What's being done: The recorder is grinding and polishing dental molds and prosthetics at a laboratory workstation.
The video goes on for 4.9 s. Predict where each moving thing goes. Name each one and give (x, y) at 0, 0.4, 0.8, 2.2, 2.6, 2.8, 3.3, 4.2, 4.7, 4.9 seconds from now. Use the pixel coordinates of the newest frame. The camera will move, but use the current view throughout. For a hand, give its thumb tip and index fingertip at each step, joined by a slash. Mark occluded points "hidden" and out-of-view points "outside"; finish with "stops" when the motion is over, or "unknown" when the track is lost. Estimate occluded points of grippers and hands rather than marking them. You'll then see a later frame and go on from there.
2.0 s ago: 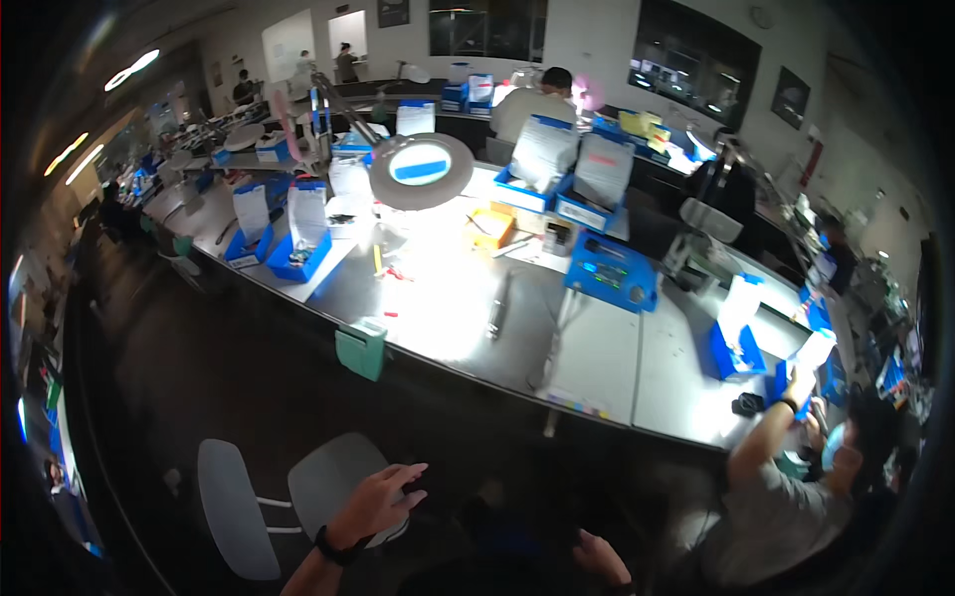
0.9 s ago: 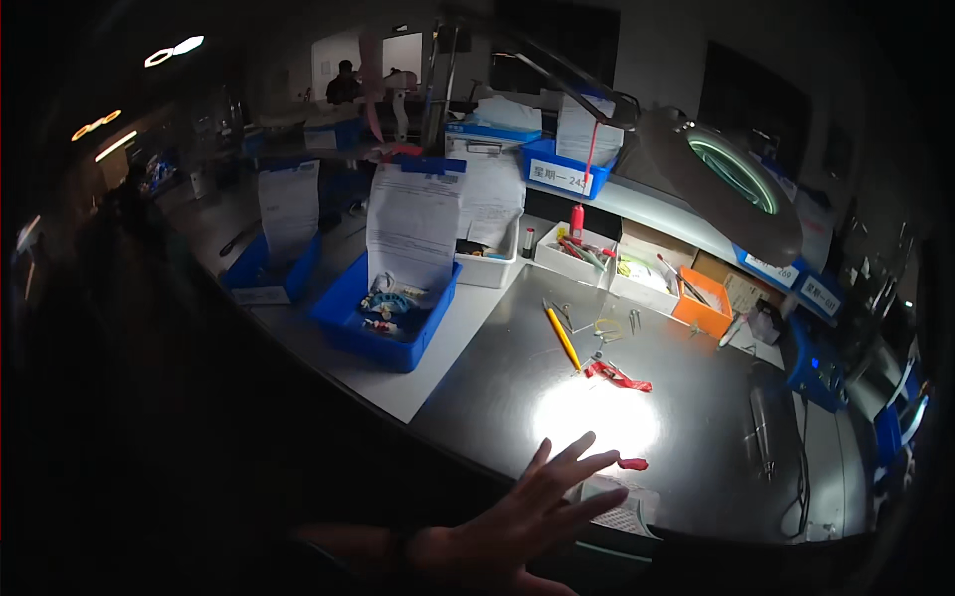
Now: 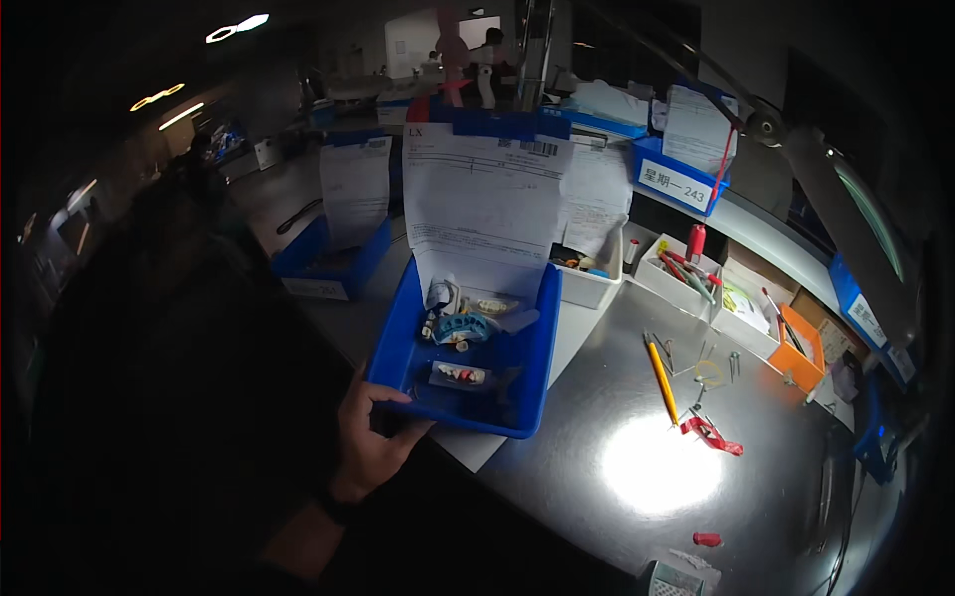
paper order form with red tab: (482, 209) (445, 204) (441, 230) (456, 220) (461, 222) (446, 228) (476, 227) (614, 170) (658, 205) (681, 201)
red stamp on a cord: (697, 240) (697, 240) (697, 240) (733, 140) (653, 103) (653, 103) (671, 220) (666, 238) (681, 242) (678, 214)
left hand: (432, 413)/(399, 393) (429, 423)/(392, 401) (391, 342)/(366, 289) (418, 245)/(428, 234) (426, 244)/(433, 239) (415, 248)/(424, 239) (447, 262)/(449, 247) (550, 239)/(556, 225) (611, 261)/(615, 239) (638, 252)/(644, 232)

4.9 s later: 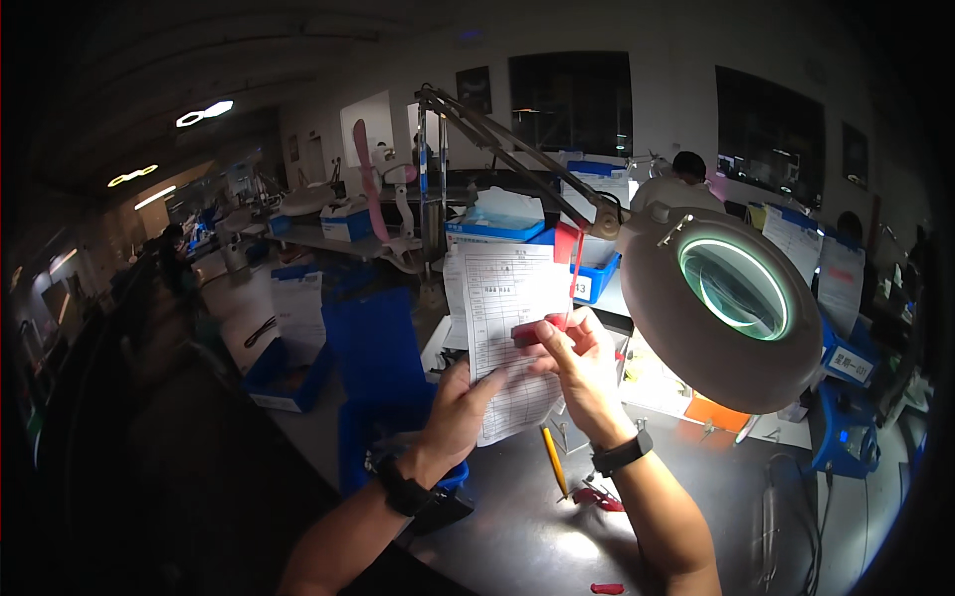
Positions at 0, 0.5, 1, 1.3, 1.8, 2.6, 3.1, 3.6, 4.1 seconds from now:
blue bin with blue dental impression: (388, 440) (388, 440) (388, 440) (388, 440) (388, 440) (388, 440) (408, 493) (431, 481) (431, 481)
paper order form with red tab: (512, 337) (527, 305) (489, 318) (365, 412) (346, 387) stops
blue bin with pink dental impression and form: (286, 377) (286, 377) (286, 377) (286, 377) (286, 377) (286, 377) (286, 383) (279, 439) (375, 464)
red stamp on a cord: (537, 331) (548, 329) (559, 333) stops
left hand: (503, 371)/(514, 348) (533, 364)/(543, 346) (549, 408)/(529, 342) (360, 401)/(361, 365) (355, 383)/(347, 354) (309, 384)/(289, 351) (269, 408)/(256, 398) (229, 467)/(209, 450) (364, 520)/(321, 487)
right hand: (545, 326)/(551, 323) (545, 329)/(561, 325) (522, 359)/(539, 309) (454, 382)/(460, 328) (397, 305)/(406, 290) (412, 401)/(423, 358) (455, 540)/(444, 525) (465, 569)/(439, 552) (517, 568)/(511, 540)

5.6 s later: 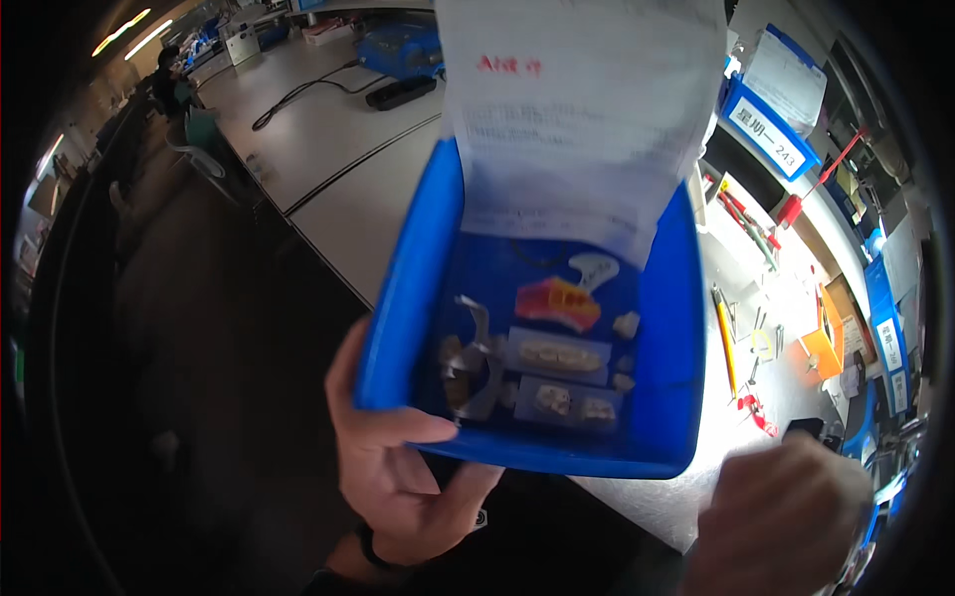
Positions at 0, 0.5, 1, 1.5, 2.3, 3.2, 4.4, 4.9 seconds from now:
blue bin with pink dental impression and form: (537, 328) (357, 298) (416, 322) (446, 296) (434, 291) (416, 280) hidden (516, 252)
small white dental crown: hidden hidden (752, 391) (766, 470) (766, 482) (763, 483) hidden hidden
left hand: (513, 446)/(446, 419) (221, 436)/(201, 398) (352, 461)/(319, 444) (476, 425)/(444, 392) (478, 424)/(456, 398) (467, 419)/(444, 394) unknown
right hand: (710, 564)/(682, 546) (526, 383)/(529, 379) (764, 392)/(738, 372) (765, 481)/(747, 458) (756, 501)/(760, 441) (758, 499)/(742, 474) (738, 471)/(742, 457) (744, 494)/(748, 481)

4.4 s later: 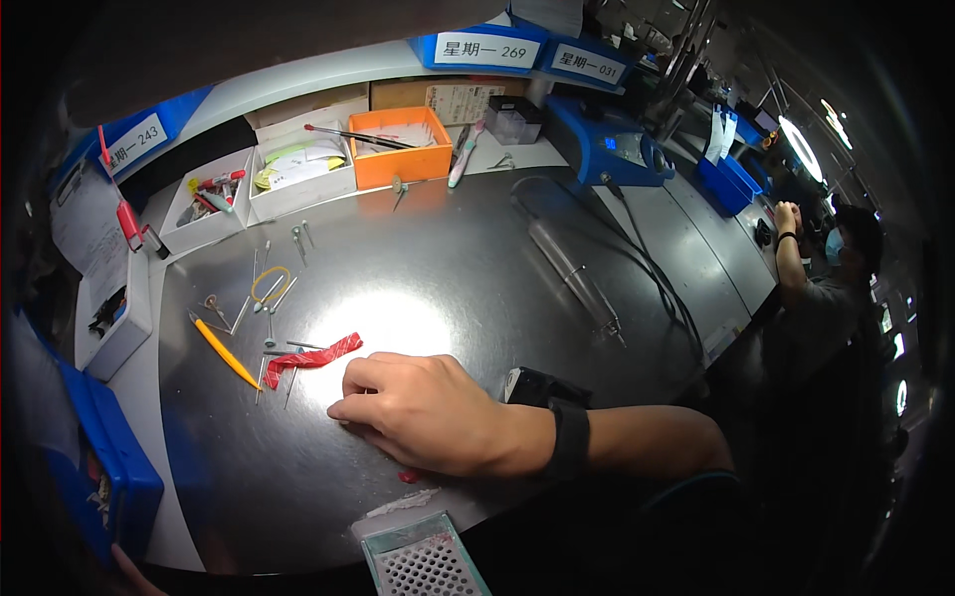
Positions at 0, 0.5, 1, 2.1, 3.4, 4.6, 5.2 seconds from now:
small white dental crown: hidden hidden (394, 418) (402, 386) (414, 423) hidden (417, 424)
dark rotary grinding handpiece: (575, 277) (575, 277) (575, 277) (535, 279) (534, 428) stops
right hand: (366, 424)/(348, 412) (414, 427)/(395, 418) (521, 293)/(500, 245) (553, 274)/(492, 228) (481, 454)/(474, 402) (477, 456)/(469, 407) (483, 456)/(478, 408)

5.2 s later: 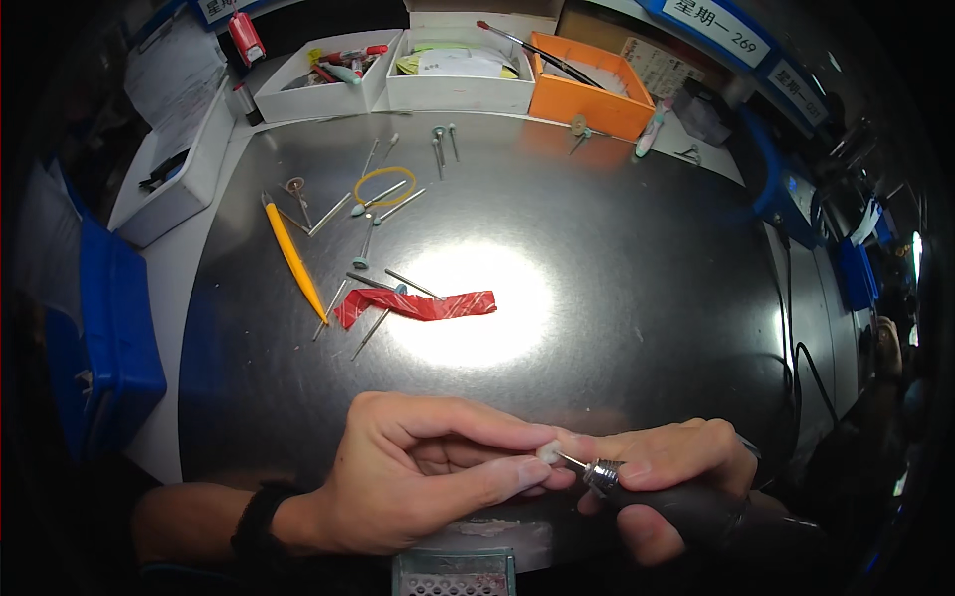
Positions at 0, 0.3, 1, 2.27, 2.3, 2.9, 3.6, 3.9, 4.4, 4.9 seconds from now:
dark rotary grinding handpiece: (695, 508) (707, 500) (711, 490) (710, 503) (708, 501) (704, 516) (697, 513) (704, 509) stops
right hand: (621, 527)/(641, 462) (638, 505)/(651, 449) (640, 507)/(652, 452) (624, 527)/(641, 470) (622, 529)/(637, 472) (621, 533)/(644, 469) (609, 532)/(635, 471) (626, 531)/(640, 477) (622, 529)/(629, 477) (619, 534)/(625, 481)

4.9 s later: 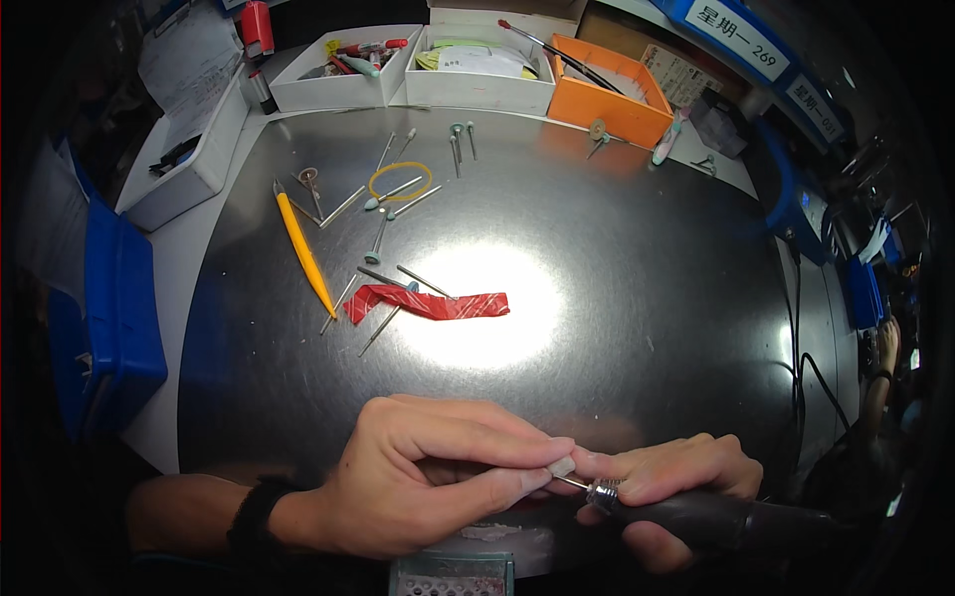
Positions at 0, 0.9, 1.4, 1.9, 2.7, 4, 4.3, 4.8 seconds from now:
left hand: (529, 484)/(565, 449) (528, 461)/(569, 437) (526, 463)/(564, 444) unknown
right hand: (624, 544)/(634, 491) (647, 536)/(674, 473) (625, 534)/(648, 472) (624, 540)/(642, 485) (618, 542)/(644, 483) stops

